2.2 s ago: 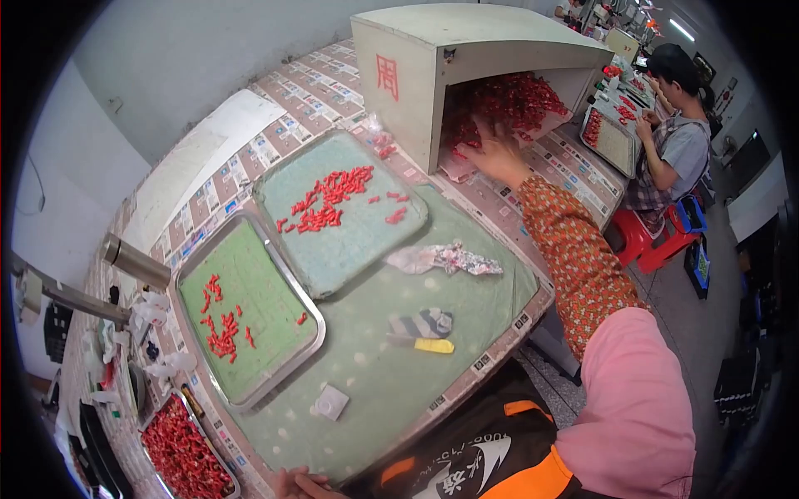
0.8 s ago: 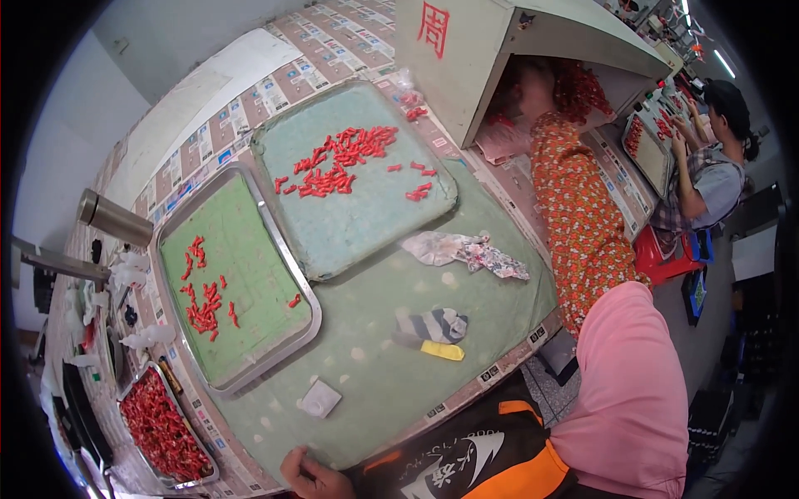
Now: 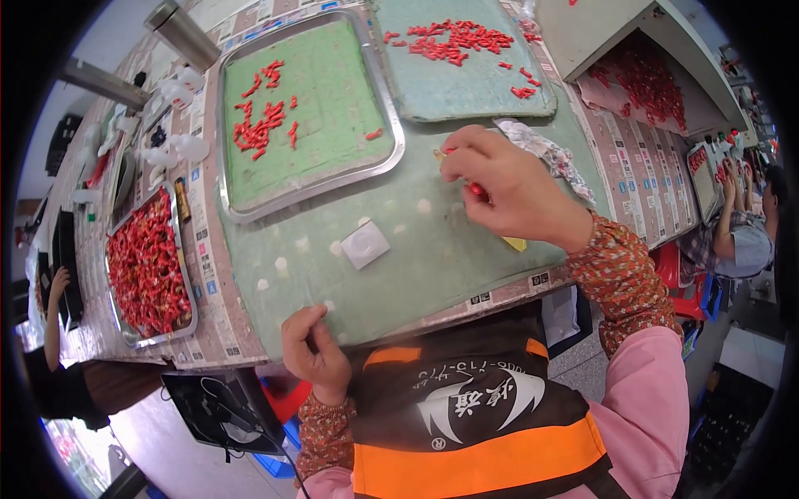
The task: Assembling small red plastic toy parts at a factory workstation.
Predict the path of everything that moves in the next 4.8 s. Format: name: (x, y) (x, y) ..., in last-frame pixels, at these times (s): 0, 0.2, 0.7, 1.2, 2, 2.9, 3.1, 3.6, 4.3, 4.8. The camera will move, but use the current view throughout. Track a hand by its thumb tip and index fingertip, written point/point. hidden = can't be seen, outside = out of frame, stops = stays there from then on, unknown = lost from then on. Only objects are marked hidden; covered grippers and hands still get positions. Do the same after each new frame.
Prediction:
bunch of red toy bodies: (477, 190) (456, 194) (450, 175) stops
red toy body with gold trim: hidden hidden hidden hidden hidden (409, 279) (384, 281) (376, 281) (388, 289) (363, 300)
small red toy leg: hidden hidden hidden hidden hidden hidden hidden (457, 60) (450, 137) (388, 240)
left hand: (311, 320)/(314, 311) (317, 319)/(318, 313) (319, 324)/(320, 318) (367, 318)/(370, 311) (430, 303)/(438, 289) (408, 287)/(411, 274) (382, 287)/(385, 277) (381, 291)/(378, 273) (384, 299)/(385, 275) (359, 311)/(358, 290)
right hand: (477, 187)/(461, 172) (452, 195)/(432, 175) (508, 188)/(505, 173) (485, 223)/(484, 204) (478, 229)/(487, 207) (441, 299)/(438, 284) (483, 151)/(478, 140) (464, 63)/(465, 61) (462, 137)/(459, 137) (403, 241)/(400, 232)

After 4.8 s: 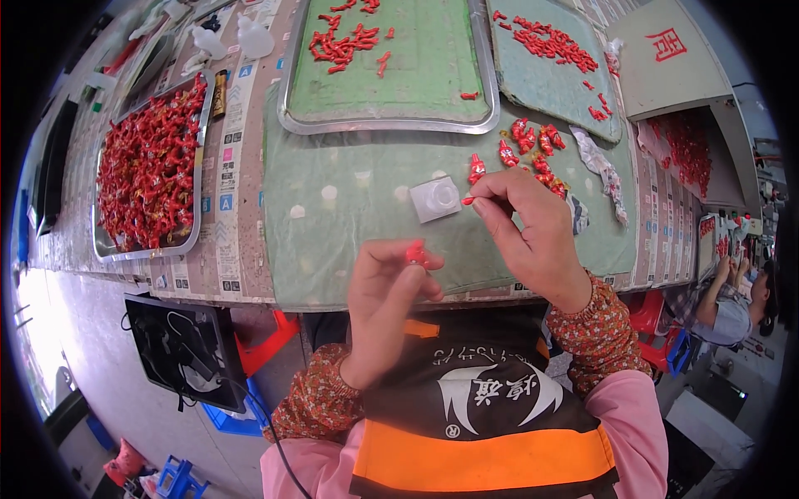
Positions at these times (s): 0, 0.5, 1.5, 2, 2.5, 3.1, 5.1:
red toy body with gold trim: (418, 257) (419, 257) (421, 257) (416, 274) (422, 282) (430, 289) (436, 290)
small red toy leg: (468, 201) (457, 196) (470, 236) (440, 278) (438, 287) (443, 295) hidden
left hand: (413, 268)/(413, 244) (416, 271)/(416, 247) (421, 272)/(416, 248) (420, 285)/(407, 262) (429, 294)/(409, 277) (412, 297)/(426, 284) (417, 298)/(432, 286)
right hand: (483, 206)/(486, 197) (472, 202)/(477, 192) (487, 230)/(477, 235) (459, 278)/(455, 273) (456, 284)/(455, 282) (454, 291)/(461, 291) unknown

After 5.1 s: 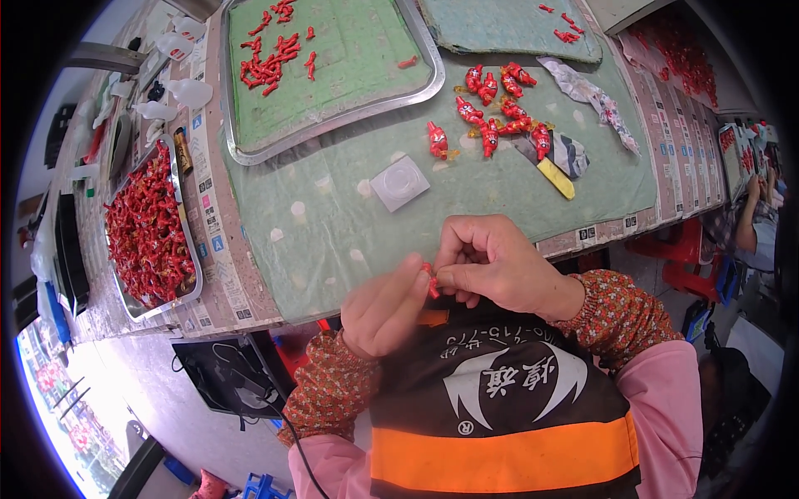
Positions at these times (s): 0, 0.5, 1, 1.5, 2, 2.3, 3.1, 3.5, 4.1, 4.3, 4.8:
red toy body with gold trim: (428, 276) (429, 276) (414, 256) (416, 250) (421, 253) (422, 254) (373, 237) (359, 238) (353, 231) (355, 235) (360, 239)
small red toy leg: hidden hidden (425, 260) (431, 245) (435, 247) (435, 249) hidden hidden hidden hidden hidden
small red toy leg: (310, 61) (310, 61) (310, 61) (310, 61) (310, 61) (310, 61) (310, 61) (310, 61) (310, 62) (312, 64) (341, 126)
left hand: (413, 287)/(421, 274) (415, 286)/(421, 273) (421, 269)/(406, 251) (416, 264)/(408, 252) (418, 262)/(412, 257) (419, 264)/(412, 259) (367, 249)/(374, 228) (358, 250)/(353, 221) (348, 243)/(344, 224) (352, 243)/(347, 223) (357, 247)/(354, 224)

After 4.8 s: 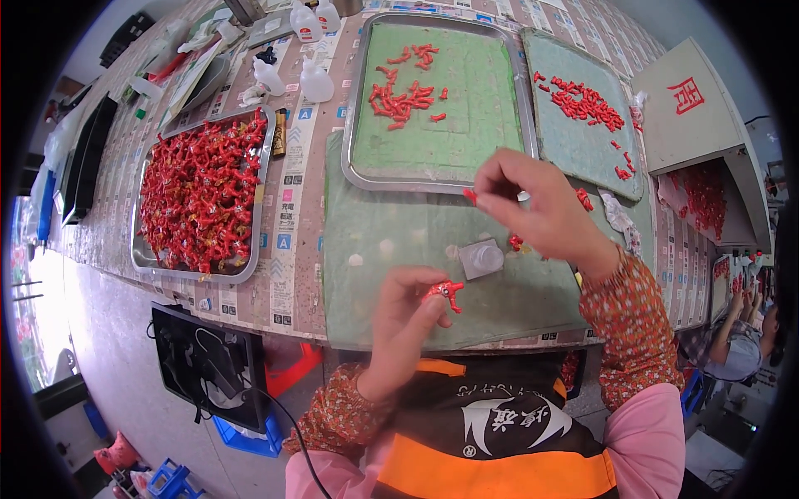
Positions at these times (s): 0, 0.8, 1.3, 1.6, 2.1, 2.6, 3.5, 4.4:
red toy body with gold trim: (442, 291) (467, 300) (463, 299) (459, 308) (456, 311) (457, 310) (466, 312) (468, 323)
small red toy leg: (471, 196) (488, 319) (501, 310) (520, 262) (503, 257) (499, 260) (509, 280) (508, 310)
left hand: (440, 297)/(438, 276) (470, 323)/(470, 310) (457, 316)/(447, 293) (445, 311)/(445, 296) (433, 308)/(443, 299) (439, 314)/(445, 296) (457, 317)/(462, 291) (464, 329)/(466, 302)
right hand: (487, 202)/(490, 196) (497, 323)/(496, 310) (509, 308)/(511, 298) (527, 265)/(531, 259) (514, 261)/(521, 255) (511, 265)/(513, 261) (522, 276)/(525, 274) (515, 311)/(522, 302)

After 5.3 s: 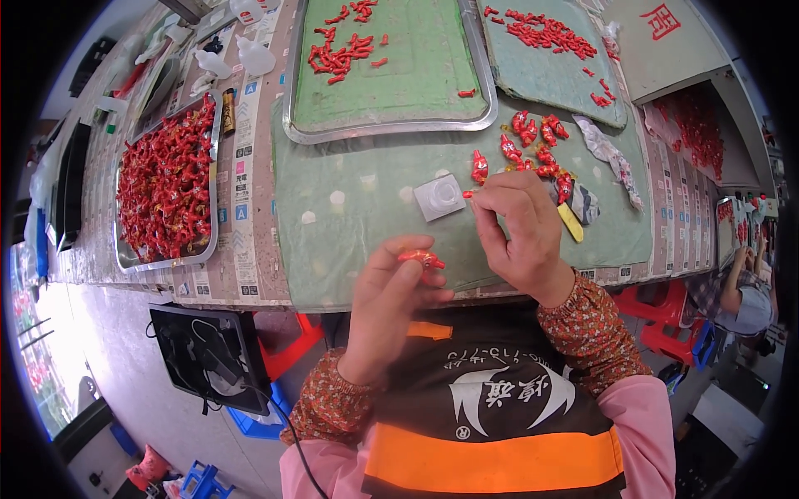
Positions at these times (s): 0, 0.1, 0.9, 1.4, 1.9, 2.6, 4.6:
red toy body with gold trim: (421, 258) (420, 259) (422, 262) (425, 265) (430, 272) stops
small red toy leg: (468, 195) (462, 195) (473, 187) (455, 255) (447, 268) (446, 273) (446, 276)
left hand: (410, 259)/(424, 240) (412, 260)/(424, 240) (413, 262)/(424, 246) (412, 265)/(426, 248) (421, 274)/(435, 257) (423, 271)/(438, 260) (427, 272)/(439, 264)
right hand: (484, 203)/(486, 196) (480, 203)/(481, 196) (490, 196)/(490, 190) (476, 256)/(480, 250) (465, 268)/(469, 264) (463, 274)/(468, 268) (459, 276)/(466, 274)

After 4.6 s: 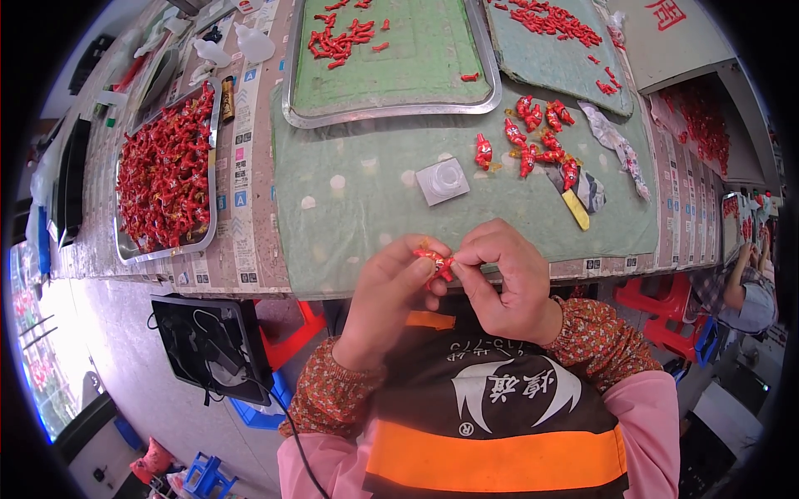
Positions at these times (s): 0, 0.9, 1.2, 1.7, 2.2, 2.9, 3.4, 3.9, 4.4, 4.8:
red toy body with gold trim: (436, 262) (435, 261) (435, 261) (440, 264) (446, 262) (443, 265) (437, 259) (452, 266) stops
small red toy leg: (449, 262) (449, 262) (449, 262) (463, 259) (465, 263) (463, 267) (465, 251) stops
right hand: (463, 262)/(470, 259) (461, 263)/(470, 259) (461, 264)/(470, 260) (474, 263)/(474, 251) (477, 270)/(476, 248) (478, 276)/(473, 255) (482, 265)/(478, 240) (477, 259)/(475, 246) (477, 262)/(480, 253) (479, 258)/(478, 246)

